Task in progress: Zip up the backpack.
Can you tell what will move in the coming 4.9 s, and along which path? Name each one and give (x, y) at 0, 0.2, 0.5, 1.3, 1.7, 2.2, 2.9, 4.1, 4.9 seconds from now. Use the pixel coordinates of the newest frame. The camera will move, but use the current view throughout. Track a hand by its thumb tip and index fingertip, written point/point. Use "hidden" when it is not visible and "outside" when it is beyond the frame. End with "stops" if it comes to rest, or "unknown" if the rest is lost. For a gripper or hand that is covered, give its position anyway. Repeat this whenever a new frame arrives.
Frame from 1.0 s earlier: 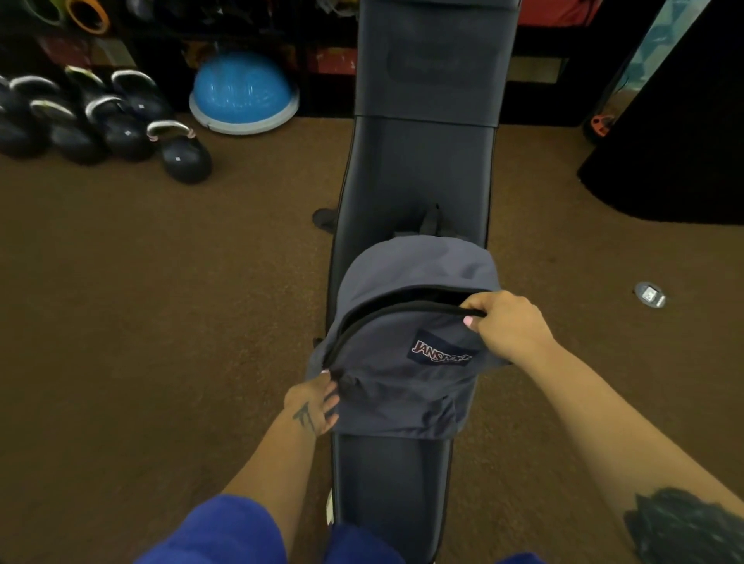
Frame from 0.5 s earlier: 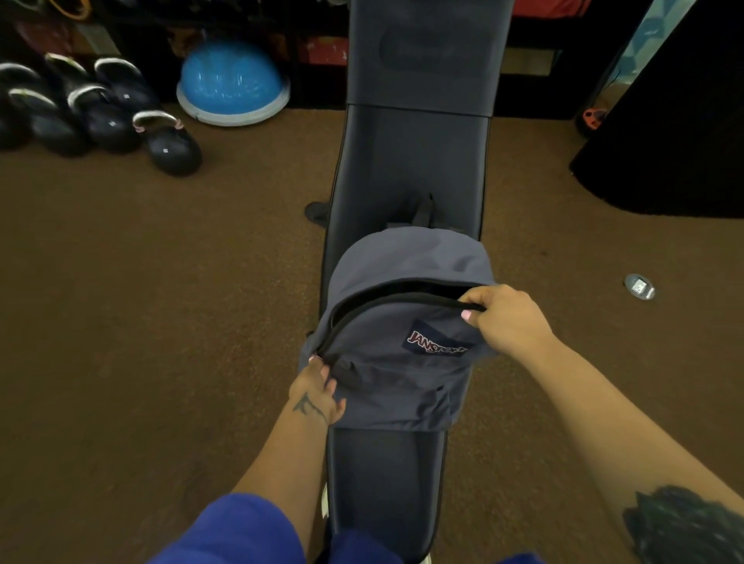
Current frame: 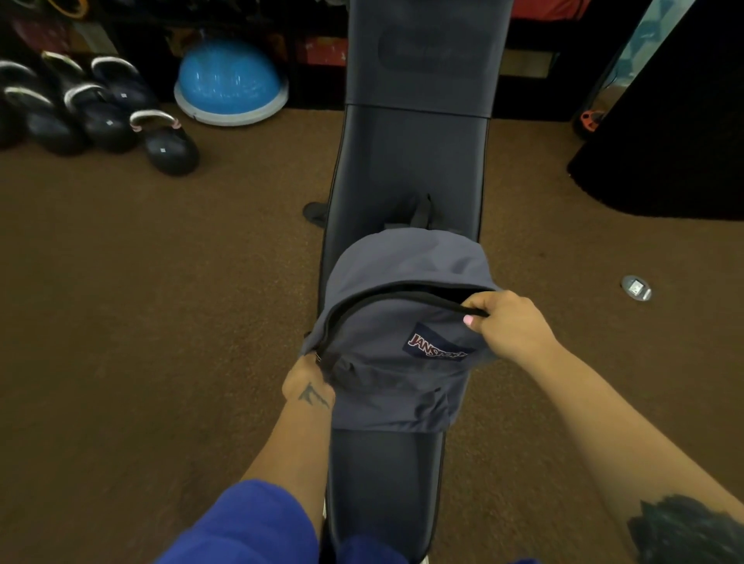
blue-gray JanSport backpack: (401, 330) (401, 330) (402, 329) (414, 324) (412, 321) (402, 320) (400, 318) stops
left hand: (317, 354)/(316, 359) (307, 359)/(309, 364) (306, 359)/(307, 368) (304, 357)/(303, 364) (293, 370)/(302, 361) (291, 367)/(298, 370) (296, 354)/(292, 355) (346, 294)/(348, 282) (346, 292)/(357, 278)
right hand: (467, 317)/(458, 310) (467, 312)/(460, 307) (398, 337)/(402, 329) (304, 376)/(299, 372) (303, 369)/(290, 373) (303, 340)/(289, 345) (347, 284)/(336, 285) (353, 274)/(370, 275) (353, 282)/(352, 290)

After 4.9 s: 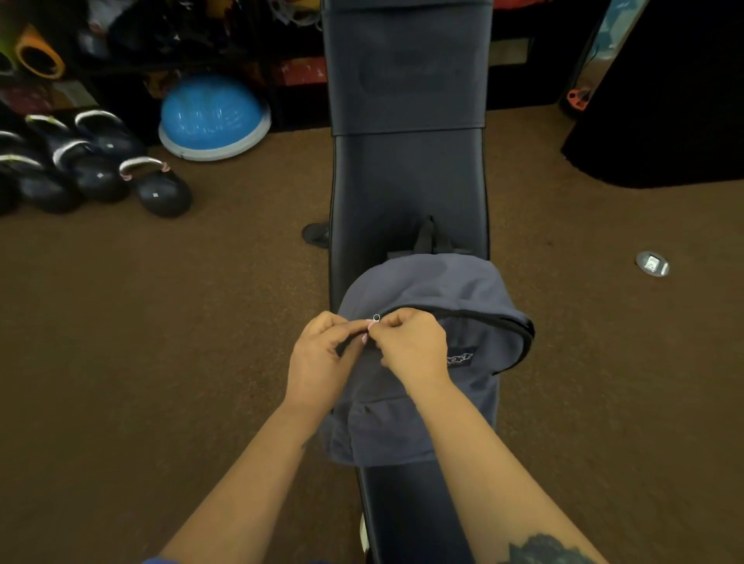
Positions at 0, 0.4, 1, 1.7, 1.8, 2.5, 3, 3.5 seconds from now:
blue-gray JanSport backpack: (422, 355) (426, 358) (427, 358) (445, 354) (445, 353) (442, 355) (438, 355) (427, 352)
left hand: (363, 337)/(372, 321) (363, 340)/(370, 320) (356, 337)/(362, 320) (453, 308)/(443, 304) (452, 308)/(443, 305) (437, 305)/(434, 298) (516, 318)/(519, 312) (519, 312)/(517, 305)
right hand: (369, 327)/(369, 338) (373, 322)/(370, 339) (449, 295)/(441, 310) (467, 290)/(463, 307) (469, 292)/(465, 305) (531, 335)/(529, 338) (531, 345)/(530, 349) (520, 377)/(520, 380)

